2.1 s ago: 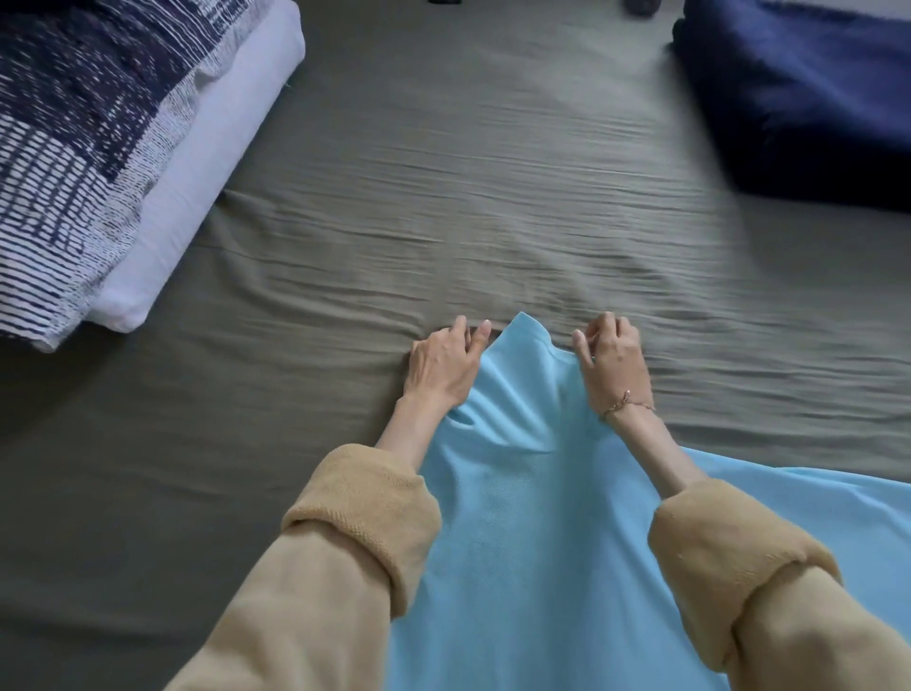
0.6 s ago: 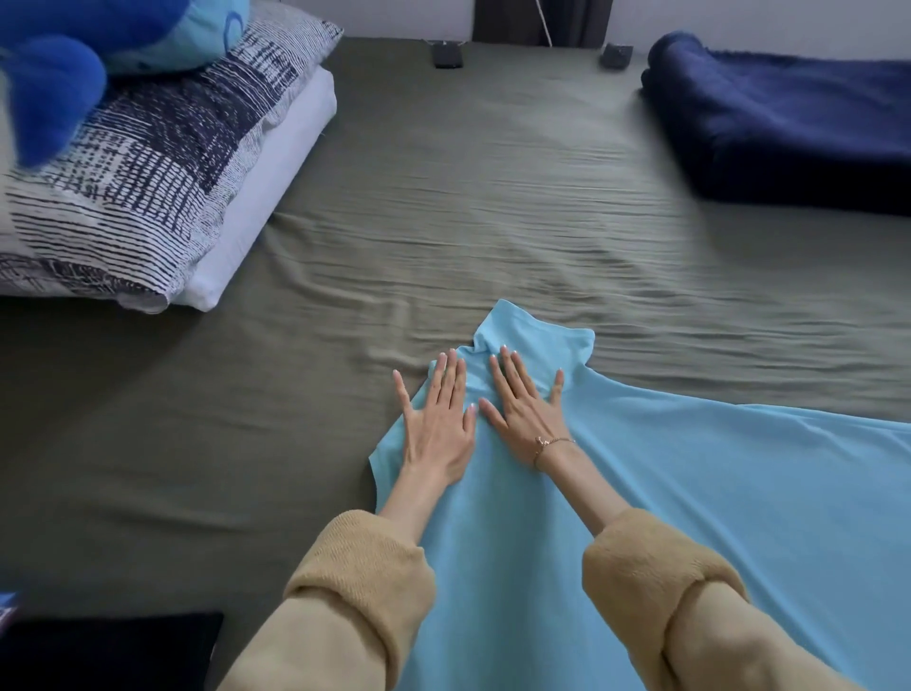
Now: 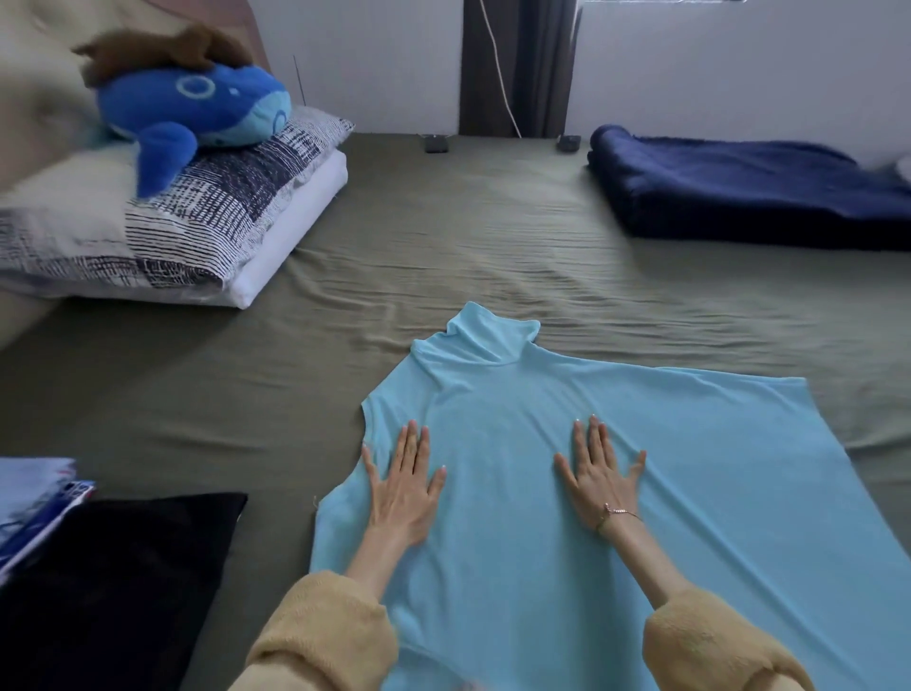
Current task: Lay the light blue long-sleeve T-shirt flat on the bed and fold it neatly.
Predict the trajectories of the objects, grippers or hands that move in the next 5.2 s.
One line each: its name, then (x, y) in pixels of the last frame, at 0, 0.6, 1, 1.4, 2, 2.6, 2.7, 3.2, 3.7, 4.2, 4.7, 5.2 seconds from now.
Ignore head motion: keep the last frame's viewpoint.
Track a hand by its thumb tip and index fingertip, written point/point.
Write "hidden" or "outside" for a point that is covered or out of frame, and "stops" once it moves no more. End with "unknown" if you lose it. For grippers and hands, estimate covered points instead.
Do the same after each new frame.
light blue T-shirt: (569, 506) (632, 599) (632, 596) (603, 551) (598, 483) (571, 458) (565, 459) (547, 458) (550, 462) (566, 475) (581, 532) (626, 591)
left hand: (438, 460)/(419, 418) (467, 630)/(440, 562) (468, 600)/(443, 552) (499, 476)/(484, 433) (512, 365)/(501, 342) (433, 330)/(426, 323) (440, 332)/(434, 329) (468, 305)/(469, 313) (498, 331)/(488, 306) (497, 358)/(490, 326) (497, 492)/(480, 445) (507, 653)/(480, 582)
right hand: (559, 453)/(579, 418) (725, 604)/(762, 563) (800, 630)/(856, 613) (691, 492)/(708, 457) (708, 394)/(730, 377) (550, 333)/(563, 323) (521, 327)/(535, 323) (521, 329)/(529, 332) (537, 321)/(538, 326) (558, 363)/(559, 336) (614, 499)/(629, 456) (703, 665)/(720, 597)

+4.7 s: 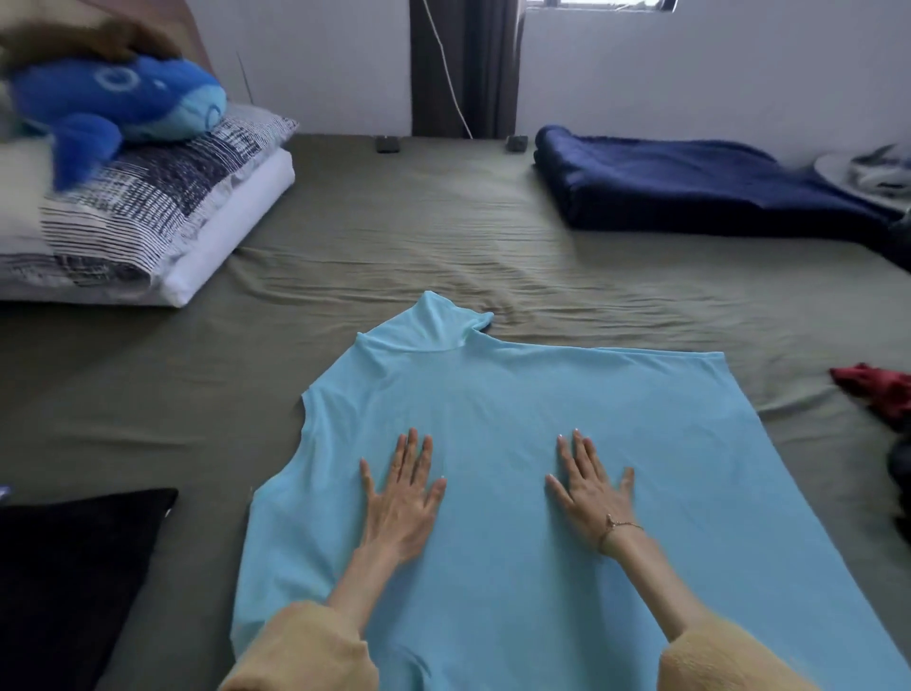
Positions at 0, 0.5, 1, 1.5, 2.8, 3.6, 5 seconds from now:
light blue T-shirt: (520, 506) (552, 552) (583, 585) (592, 600) (568, 489) (566, 494) (501, 483)
left hand: (437, 472)/(421, 429) (441, 623)/(416, 557) outside/(463, 638) outside/(430, 662) (487, 490)/(486, 460) (594, 583)/(594, 525) (305, 499)/(284, 524)
right hand: (549, 471)/(564, 431) (627, 617)/(644, 553) outside/(737, 637) outside/(785, 668) (820, 549)/(834, 533) (644, 582)/(642, 521) (415, 446)/(439, 469)

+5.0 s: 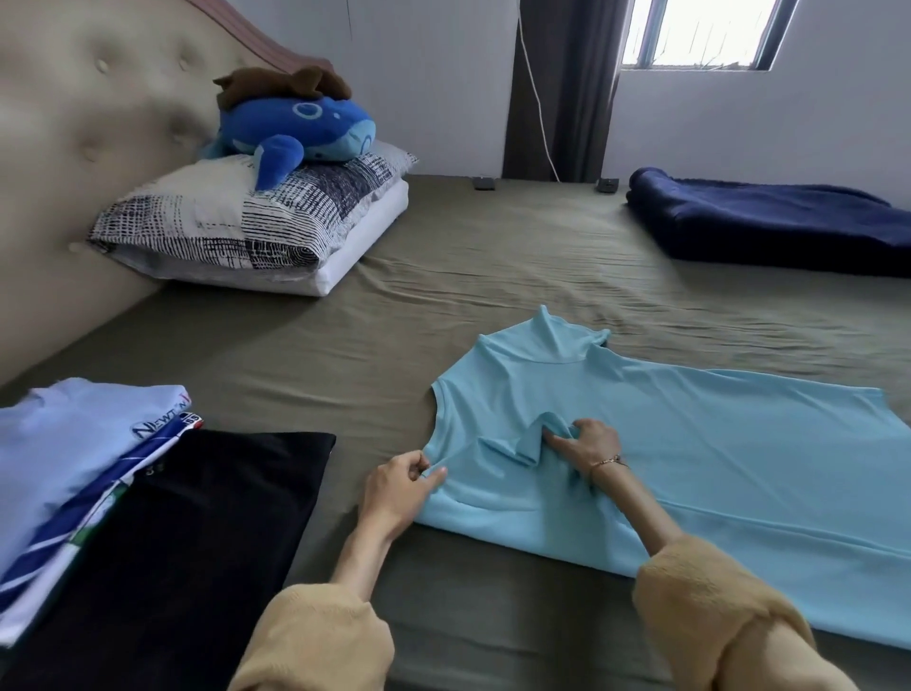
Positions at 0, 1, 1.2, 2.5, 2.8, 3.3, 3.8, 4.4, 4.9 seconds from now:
light blue T-shirt: (648, 463) (663, 474) (671, 470) (694, 481) (701, 479) (696, 479) (704, 530) (720, 591) (689, 566)
left hand: (444, 462)/(425, 482) (434, 461)/(422, 486) (432, 460)/(421, 486) (582, 562)/(585, 488) (533, 538)/(540, 471) (472, 539)/(520, 468) (442, 613)/(498, 530) (456, 680)/(488, 586) (555, 496)/(564, 474)
right hand: (544, 429)/(570, 452) (584, 428)/(611, 431) (597, 432)/(606, 434) (842, 635)/(804, 543) (910, 637)/(880, 550) outside/(885, 544) outside outside (862, 557)/(818, 526)

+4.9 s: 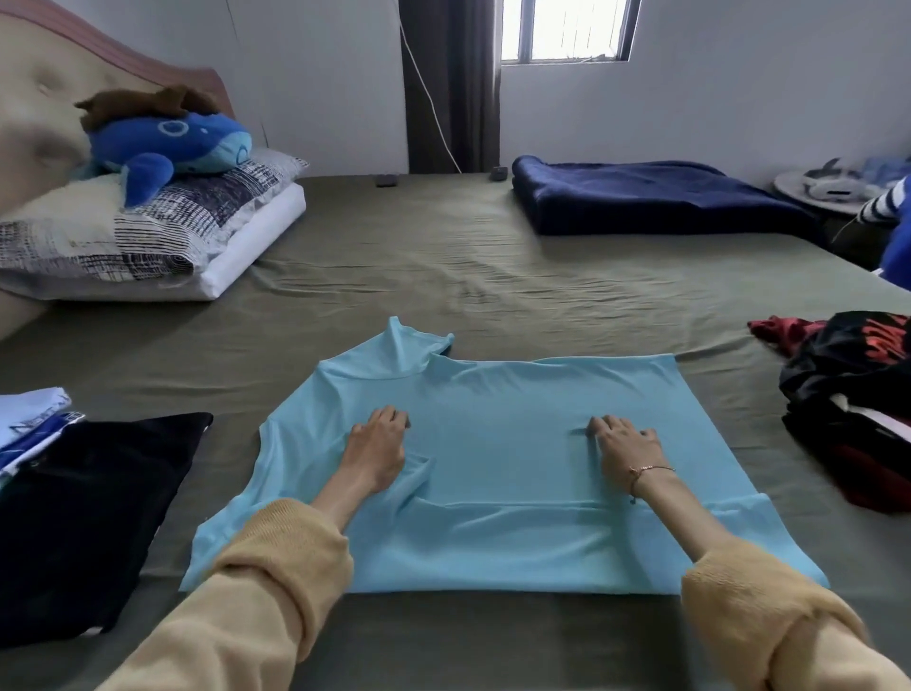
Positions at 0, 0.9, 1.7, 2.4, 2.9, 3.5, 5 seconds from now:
light blue T-shirt: (498, 470) (514, 482) (500, 503) (483, 503) (512, 508) (478, 520) (484, 513)
left hand: (391, 433)/(405, 417) (409, 366)/(405, 368) (345, 458)/(372, 452) (333, 504)/(361, 475) (319, 529)/(320, 526) (334, 525)/(320, 543) (299, 463)/(287, 510)
right hand: (613, 441)/(593, 427) (649, 372)/(632, 371) (733, 454)/(711, 443) (709, 490)/(680, 480) (470, 509)/(448, 482) (353, 556)/(345, 515) (410, 456)/(422, 435)

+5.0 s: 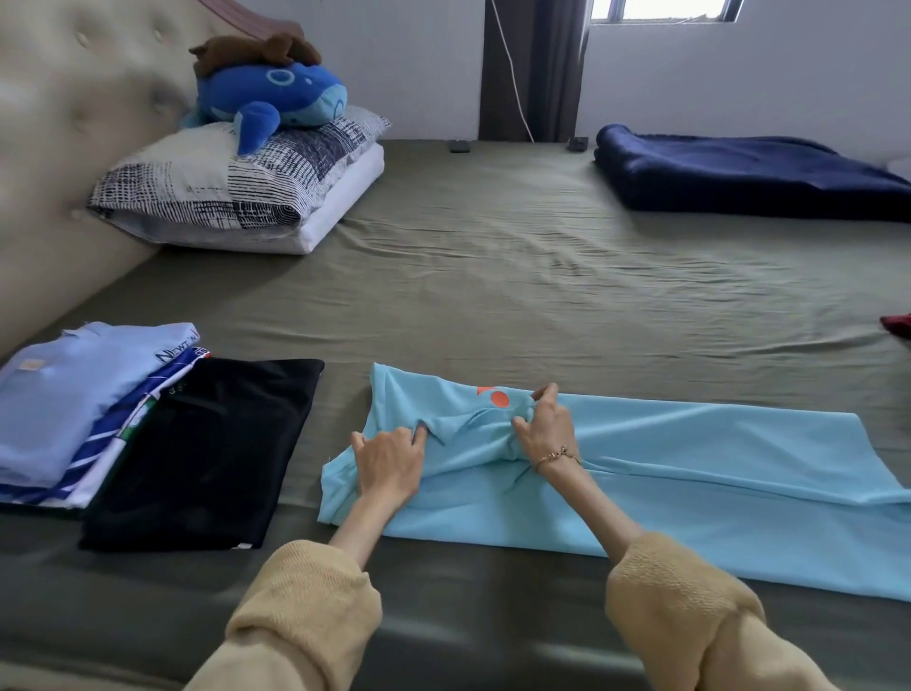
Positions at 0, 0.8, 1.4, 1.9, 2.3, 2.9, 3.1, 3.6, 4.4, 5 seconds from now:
light blue T-shirt: (605, 482) (631, 483) (603, 475) (603, 477) (608, 480) (603, 477) (601, 475) (606, 477) (505, 465) (488, 458)
left hand: (417, 414)/(408, 457) (495, 437)/(482, 396) (646, 466)/(675, 433) (636, 467)/(673, 431) (592, 470)/(619, 411) (570, 456)/(567, 411) (644, 476)/(634, 421) (748, 484)/(734, 450) (447, 395)/(476, 403) (391, 404)/(382, 426)
right hand: (524, 419)/(534, 400) (564, 441)/(566, 405) (808, 495)/(774, 481) (871, 498)/(830, 482) (874, 516)/(835, 487) (783, 494)/(798, 457) (860, 497)/(872, 476) (848, 487)/(844, 485) (469, 410)/(495, 386) (371, 454)/(373, 417)

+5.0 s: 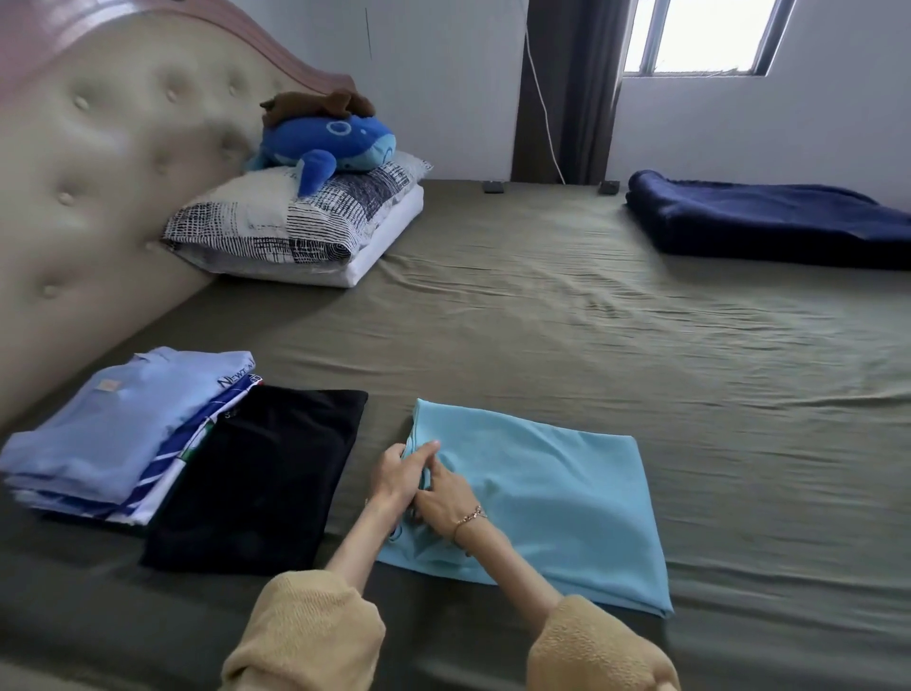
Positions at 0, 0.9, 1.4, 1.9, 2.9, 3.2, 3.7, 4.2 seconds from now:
light blue T-shirt: (527, 499) (516, 502) (521, 499) (582, 519) (601, 532) (587, 532) stops
left hand: (435, 440)/(425, 461) (497, 512)/(479, 448) (549, 514)/(549, 461) (643, 534)/(627, 489) (558, 467)/(594, 499) (546, 466)/(564, 502) (534, 484)/(502, 493) (565, 499)/(549, 505)
right hand: (415, 489)/(415, 451) (534, 525)/(564, 449) (629, 494)/(659, 503) (711, 514)/(700, 516) (588, 482)/(589, 451) (545, 476)/(553, 466) (640, 499)/(672, 494) (625, 504)/(628, 505)

